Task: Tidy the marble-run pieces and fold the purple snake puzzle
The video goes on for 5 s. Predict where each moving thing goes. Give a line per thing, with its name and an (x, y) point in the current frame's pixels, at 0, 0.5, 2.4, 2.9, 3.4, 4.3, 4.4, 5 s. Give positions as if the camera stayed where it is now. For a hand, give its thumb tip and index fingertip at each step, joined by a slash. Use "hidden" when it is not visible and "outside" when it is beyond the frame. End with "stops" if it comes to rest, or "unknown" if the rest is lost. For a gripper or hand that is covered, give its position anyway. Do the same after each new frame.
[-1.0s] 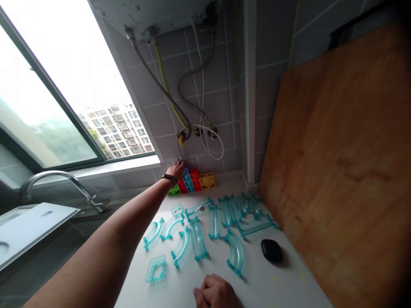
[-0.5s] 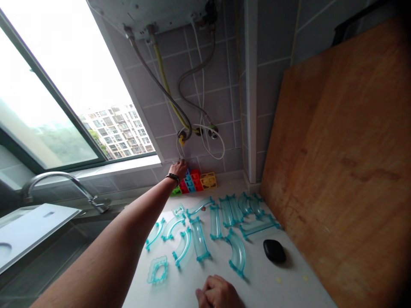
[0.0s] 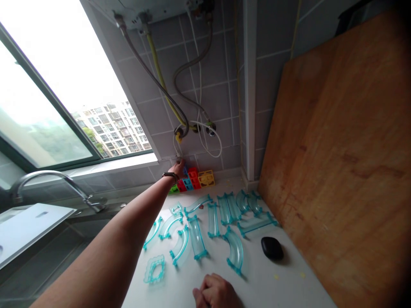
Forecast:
purple snake puzzle: hidden (123, 250) hidden hidden hidden (140, 273) (146, 269) (148, 271)
left hand: (187, 171)/(185, 166) (164, 183)/(162, 178) unknown

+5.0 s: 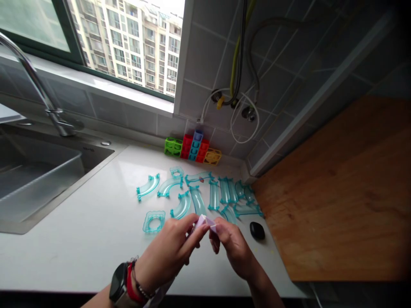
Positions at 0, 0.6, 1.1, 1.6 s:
purple snake puzzle: (203, 226) (201, 223) (197, 223) (197, 236)
left hand: (208, 227)/(202, 239) (206, 218)/(203, 232) (204, 219)/(193, 230) (205, 223)/(202, 236)
right hand: (218, 223)/(213, 243) (210, 225)/(209, 241) (201, 238)/(203, 215) (219, 224)/(200, 248)

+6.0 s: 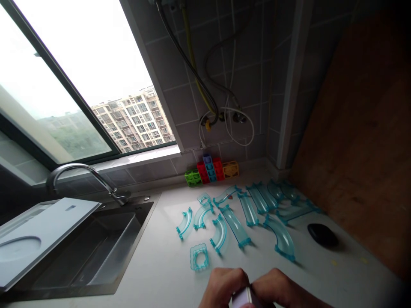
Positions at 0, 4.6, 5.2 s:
purple snake puzzle: (241, 298) (243, 290) outside
left hand: (252, 307)/outside (239, 265)/(237, 289) (237, 251)/(248, 282)

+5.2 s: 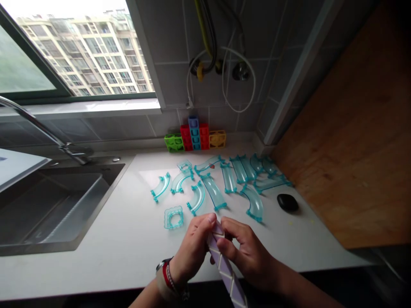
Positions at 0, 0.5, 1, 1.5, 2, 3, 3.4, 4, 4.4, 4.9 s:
purple snake puzzle: (224, 266) (232, 270) (233, 271) (217, 258) (293, 220) (277, 241) (252, 247) (266, 244) (271, 244) (272, 247)
left hand: (213, 215)/(220, 240) (216, 216)/(219, 240) (220, 218)/(217, 241) (185, 193)/(191, 212) (207, 204)/(217, 214) (210, 210)/(220, 218) (209, 209)/(216, 217) (202, 212)/(214, 223) (212, 220)/(213, 229) (221, 234)/(214, 232)
right hand: (218, 242)/(220, 250) (221, 232)/(217, 251) (219, 236)/(216, 252) (216, 235)/(220, 240) (236, 220)/(232, 212) (227, 230)/(226, 222) (225, 236)/(222, 222) (227, 237)/(224, 234) (221, 233)/(220, 239) (224, 233)/(223, 237)

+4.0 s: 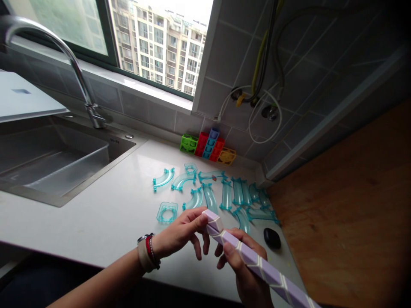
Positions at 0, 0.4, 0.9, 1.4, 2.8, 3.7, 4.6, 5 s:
purple snake puzzle: (258, 264) (262, 266) (263, 268) (267, 268) (251, 278) (287, 268) (221, 264) (252, 258)
left hand: (209, 215)/(212, 229) (215, 226)/(208, 235) (219, 241)/(209, 238) (212, 217)/(214, 237) (219, 225)/(217, 249) (217, 231)/(214, 238) (206, 203)/(209, 221) (210, 215)/(205, 228)
right hand: (224, 246)/(219, 243) (219, 241)/(213, 247) (222, 242)/(217, 245) (221, 243)/(217, 249) (227, 245)/(218, 228) (225, 250)/(224, 237) (217, 248)/(216, 225) (221, 245)/(219, 229)

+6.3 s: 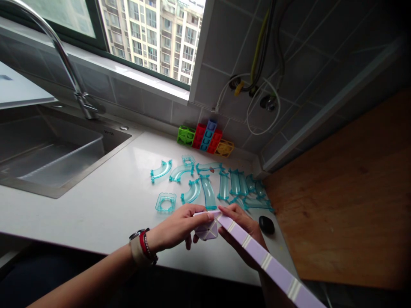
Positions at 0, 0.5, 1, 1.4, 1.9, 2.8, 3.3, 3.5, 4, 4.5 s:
purple snake puzzle: (252, 247) (266, 239) (242, 241) (245, 222) (261, 238) (254, 215) (254, 228) (248, 222) (239, 215) (244, 220)
left hand: (215, 214)/(206, 228) (218, 221)/(212, 229) (209, 205)/(216, 215) (214, 214)/(215, 215) (216, 214)/(212, 222) (222, 213)/(220, 217) (216, 209)/(221, 214) (220, 213)/(220, 214) (219, 210)/(212, 213) (220, 211)/(210, 214)
right hand: (218, 232)/(218, 207) (228, 222)/(226, 212) (226, 236)/(228, 210) (227, 222)/(224, 217) (221, 223)/(223, 217) (234, 211)/(230, 205) (234, 226)/(232, 212) (235, 224)/(231, 208) (234, 213)/(231, 215) (229, 218)/(226, 211)

